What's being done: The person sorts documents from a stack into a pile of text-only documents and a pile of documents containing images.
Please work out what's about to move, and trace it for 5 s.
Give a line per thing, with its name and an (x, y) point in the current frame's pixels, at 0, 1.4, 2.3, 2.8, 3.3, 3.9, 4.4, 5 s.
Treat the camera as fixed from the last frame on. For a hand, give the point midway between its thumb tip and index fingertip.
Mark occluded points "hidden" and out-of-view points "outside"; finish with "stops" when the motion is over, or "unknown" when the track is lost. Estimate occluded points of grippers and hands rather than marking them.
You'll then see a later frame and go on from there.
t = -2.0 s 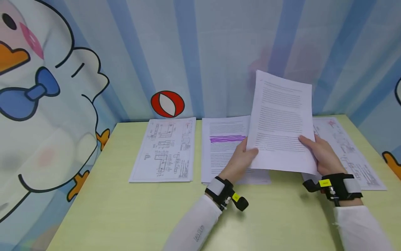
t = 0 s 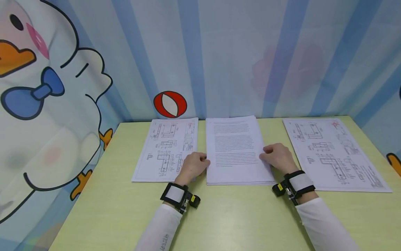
technical drawing sheet with red stamp: (331, 153) (331, 153) (323, 149) (309, 147) (301, 139) (268, 122) (229, 122) (184, 132)
left hand: (208, 156) (280, 155) (290, 159) (289, 158) (277, 152) (239, 140) (201, 141) (159, 147)
right hand: (258, 150) (321, 142) (334, 148) (313, 147) (313, 138) (281, 132) (246, 133) (206, 141)

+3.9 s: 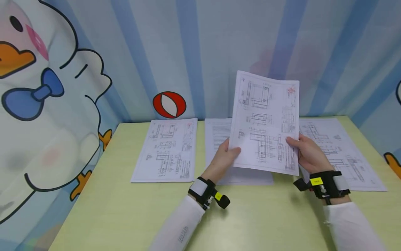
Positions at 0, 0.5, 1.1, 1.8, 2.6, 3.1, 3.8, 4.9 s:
technical drawing sheet with red stamp: (265, 123) (227, 123) (181, 133) (167, 149) (172, 146) stops
left hand: (238, 140) (200, 141) (158, 147) (145, 156) (144, 150) (176, 138) (235, 144) (290, 160)
right hand: (279, 132) (244, 134) (205, 142) (191, 151) (194, 150) (220, 139) (275, 137) (331, 147)

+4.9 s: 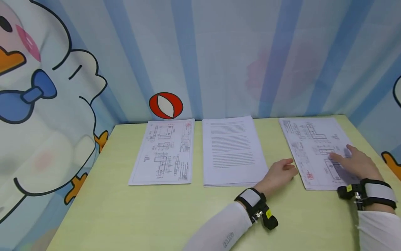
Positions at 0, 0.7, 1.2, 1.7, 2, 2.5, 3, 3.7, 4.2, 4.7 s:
technical drawing sheet with red stamp: (320, 152) (317, 151) (304, 146) (298, 131) (279, 127) (235, 121) (199, 127) (165, 146) (164, 151) (165, 151)
left hand: (289, 162) (289, 159) (282, 155) (270, 146) (250, 142) (209, 139) (175, 142) (142, 155) stops
right hand: (331, 148) (331, 148) (316, 143) (309, 137) (290, 135) (251, 133) (219, 139) (190, 149) (191, 150) (186, 151)

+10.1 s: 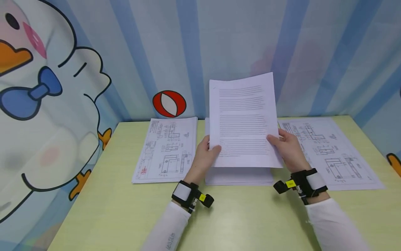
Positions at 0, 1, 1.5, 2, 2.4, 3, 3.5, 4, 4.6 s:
text-only sheet: (244, 122) (236, 149) stops
technical drawing sheet with red stamp: (326, 151) (326, 151) (326, 151) (326, 151) (326, 151) (326, 151) (332, 148) (328, 150) (332, 142)
left hand: (217, 139) (206, 156) (217, 142) (257, 145) (276, 154) (291, 160) (292, 159) (296, 159) (296, 154)
right hand: (263, 132) (258, 146) (275, 140) (309, 138) (335, 145) (336, 149) (331, 151) (322, 146) (301, 151)

